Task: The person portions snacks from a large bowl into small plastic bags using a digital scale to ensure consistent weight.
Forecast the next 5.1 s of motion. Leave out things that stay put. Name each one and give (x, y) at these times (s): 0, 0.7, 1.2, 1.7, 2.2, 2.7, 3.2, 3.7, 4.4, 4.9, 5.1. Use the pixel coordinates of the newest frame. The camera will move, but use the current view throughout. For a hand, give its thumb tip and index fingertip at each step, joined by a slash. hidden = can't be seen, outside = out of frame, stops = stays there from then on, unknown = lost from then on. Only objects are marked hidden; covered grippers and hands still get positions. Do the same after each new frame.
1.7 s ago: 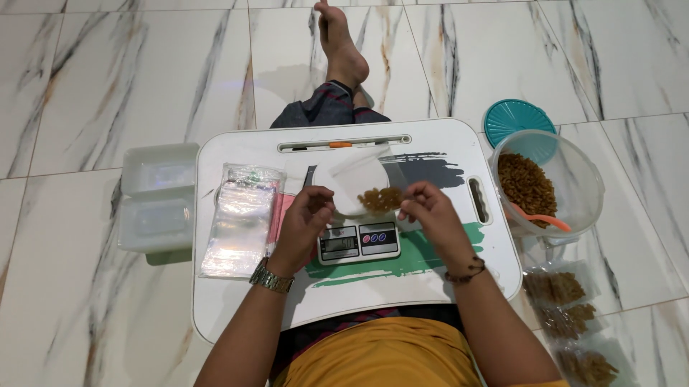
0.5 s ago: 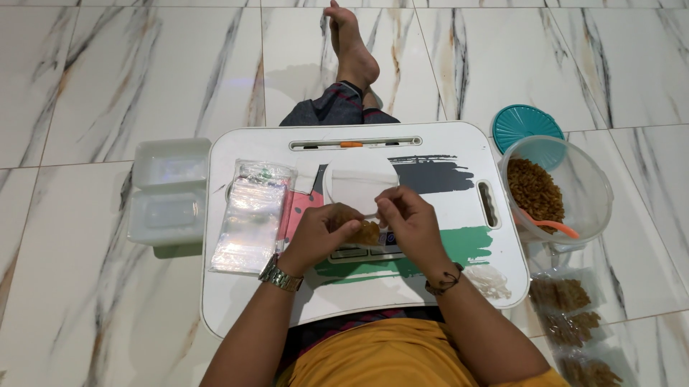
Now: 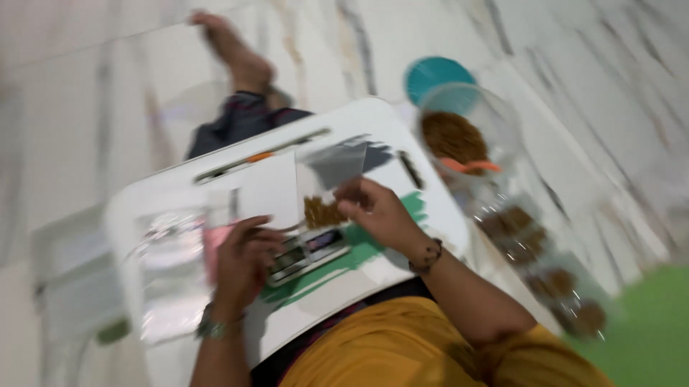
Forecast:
clear bag filled with snacks: (327, 196) (532, 212) (513, 218) (516, 229) stops
pack of empty plastic bags: (173, 275) (173, 275) (173, 275) (173, 275) (173, 275) (167, 273) (244, 234) (256, 249) (196, 251) (175, 276) (175, 276)
small clear zip bag: hidden hidden hidden hidden hidden hidden hidden hidden (324, 188) (292, 218) (270, 221)
left hand: (259, 237)/(266, 218) (216, 234)/(227, 220) (219, 235)/(230, 225) (231, 236)/(227, 225) (224, 237)/(165, 219) (212, 234)/(151, 214) (292, 233)/(264, 231) (310, 246)/(303, 249) (246, 228)/(204, 208) (288, 237)/(279, 228) (306, 254)/(293, 248)
right hand: (341, 209)/(341, 195) (547, 215)/(552, 210) (517, 225)/(522, 230) (539, 208)/(552, 209) (486, 163)/(498, 149) (417, 162)/(423, 142) (330, 208)/(317, 199) (296, 237)/(304, 241) (359, 158)/(358, 151) (313, 225)/(308, 213) (306, 254)/(283, 239)

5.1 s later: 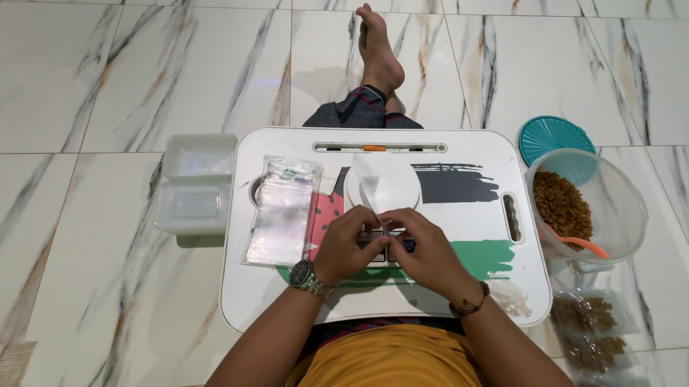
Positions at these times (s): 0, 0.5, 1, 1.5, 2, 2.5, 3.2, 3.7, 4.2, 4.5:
small clear zip bag: (371, 199) (369, 195) (369, 193) (369, 192) (373, 191) (368, 197) (374, 191) (377, 191) (385, 236) (392, 237)
left hand: (392, 241)/(379, 231) (388, 233)/(374, 230) (391, 237)/(375, 231) (379, 226)/(376, 231) (381, 229)/(379, 233) (378, 228)/(382, 232) (372, 224)/(363, 237) (383, 231)/(374, 226) (413, 258)/(393, 203) (417, 259)/(395, 207)
right hand: (391, 241)/(378, 219) (385, 241)/(374, 213) (387, 240)/(376, 214) (386, 240)/(376, 212) (376, 248)/(378, 219) (387, 231)/(381, 232) (380, 224)/(387, 238) (389, 223)/(395, 238) (401, 233)/(403, 246) (407, 242)/(410, 241)

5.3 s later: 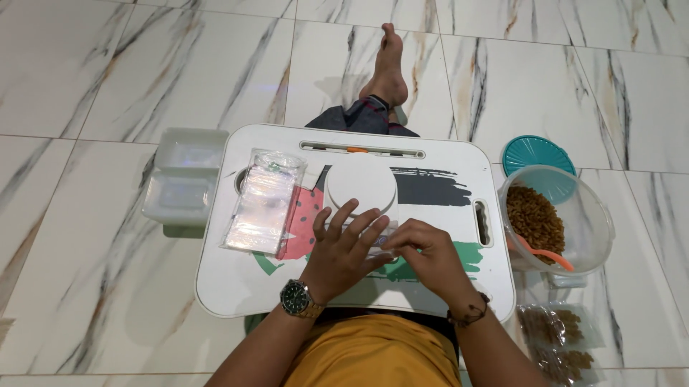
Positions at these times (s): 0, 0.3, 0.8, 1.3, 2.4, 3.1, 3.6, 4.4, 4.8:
small clear zip bag: (377, 239) (382, 242) (373, 237) (369, 237) (305, 222) (314, 213) (307, 211) stops
orange plastic spoon: (543, 253) (543, 253) (543, 253) (543, 253) (505, 237) (505, 225) (513, 212) (524, 191) (434, 161)
left hand: (396, 254)/(389, 216) (398, 253)/(396, 222) (373, 239)/(369, 207) (374, 239)/(366, 203) (281, 199)/(319, 176) (281, 197)/(332, 164) (275, 192)/(319, 159) (278, 178)/(302, 153) (281, 174)/(309, 155)
right hand: (394, 245)/(385, 249) (394, 250)/(386, 241) (394, 260)/(394, 225) (404, 257)/(404, 222) (507, 232)/(521, 219) (520, 233)/(517, 240) (526, 226)/(521, 229) (543, 208)/(541, 211) (462, 174)/(461, 171)

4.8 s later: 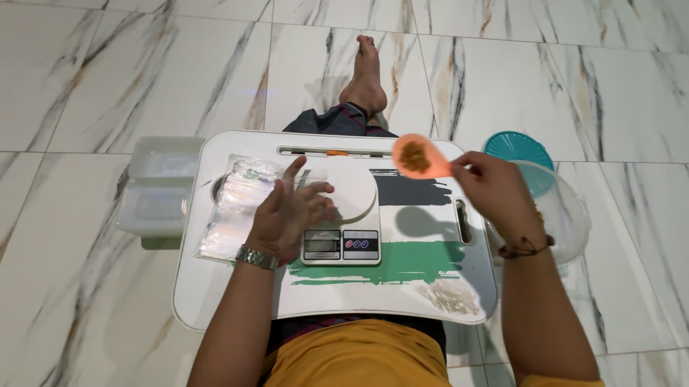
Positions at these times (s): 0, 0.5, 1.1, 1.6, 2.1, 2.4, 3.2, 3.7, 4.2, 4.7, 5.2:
small clear zip bag: (298, 213) (307, 219) (306, 222) (301, 223) (312, 222) (314, 223) (297, 223) (306, 227) (308, 226) (302, 223) (308, 217)
orange plastic spoon: (427, 160) (351, 166) (381, 157) (534, 163) (504, 216) (500, 214) (504, 169) (361, 161) (356, 151) (519, 196) (522, 231)
left hand: (273, 176)/(302, 156) (295, 186)/(331, 176) (287, 187)/(325, 174) (281, 191)/(304, 168) (292, 189)/(321, 172) (293, 191)/(324, 172) (275, 182)/(315, 166) (294, 183)/(333, 177) (293, 179)/(334, 175) (276, 187)/(305, 174) (290, 181)/(291, 188)
right hand: (455, 172)/(455, 170) (384, 169)/(384, 168) (390, 169)/(389, 160) (505, 183)/(507, 176) (503, 228)/(500, 231) (502, 222)/(495, 229) (525, 192)/(519, 188) (405, 176)/(394, 170) (398, 171)/(391, 156) (530, 215)/(534, 213) (488, 188)/(490, 182)

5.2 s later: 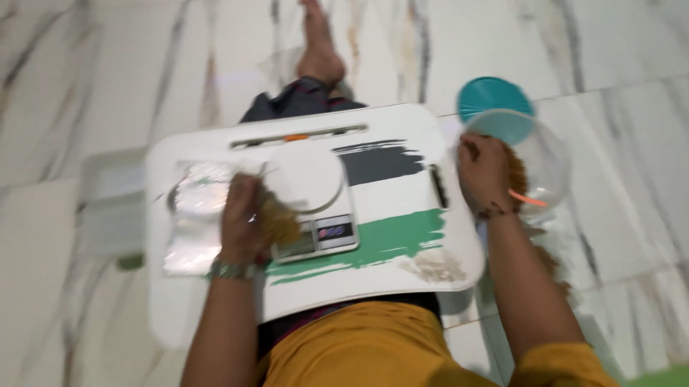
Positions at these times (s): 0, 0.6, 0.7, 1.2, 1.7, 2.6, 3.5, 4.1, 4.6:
small clear zip bag: (274, 213) (304, 192) (304, 190) (303, 186) (305, 185) (328, 180) (537, 235) (447, 269) (453, 273)
left hand: (247, 179)/(250, 185) (297, 199)/(296, 186) (302, 202)/(301, 196) (305, 209)/(299, 197) (312, 214)/(303, 202) (265, 192)/(291, 180) (207, 180)/(218, 178) (232, 199)/(233, 179) (210, 195)/(214, 184)
right hand: (463, 149)/(465, 142) (319, 203)/(314, 187) (321, 201)/(317, 184) (310, 207)/(310, 195) (312, 201)/(310, 191) (339, 189)/(338, 184) (551, 251)/(544, 242) (456, 270)/(447, 270) (460, 288)/(455, 286)

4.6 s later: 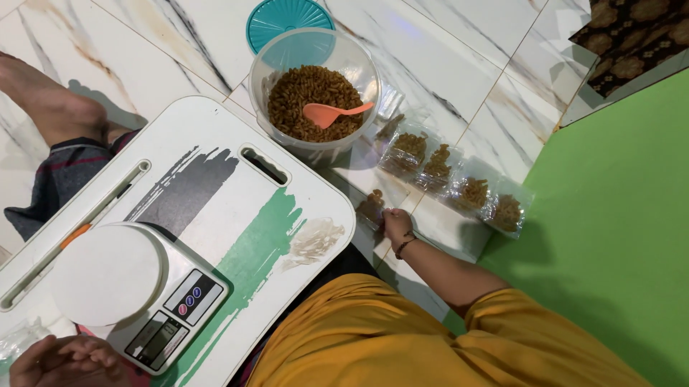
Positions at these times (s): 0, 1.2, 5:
clear bag with few snacks: (390, 127) (396, 125) (417, 109)
left hand: (65, 352)/(61, 337) (46, 368)/(59, 345) unknown
right hand: (386, 214)/(382, 214) (413, 110)/(412, 115) (449, 103)/(443, 91)

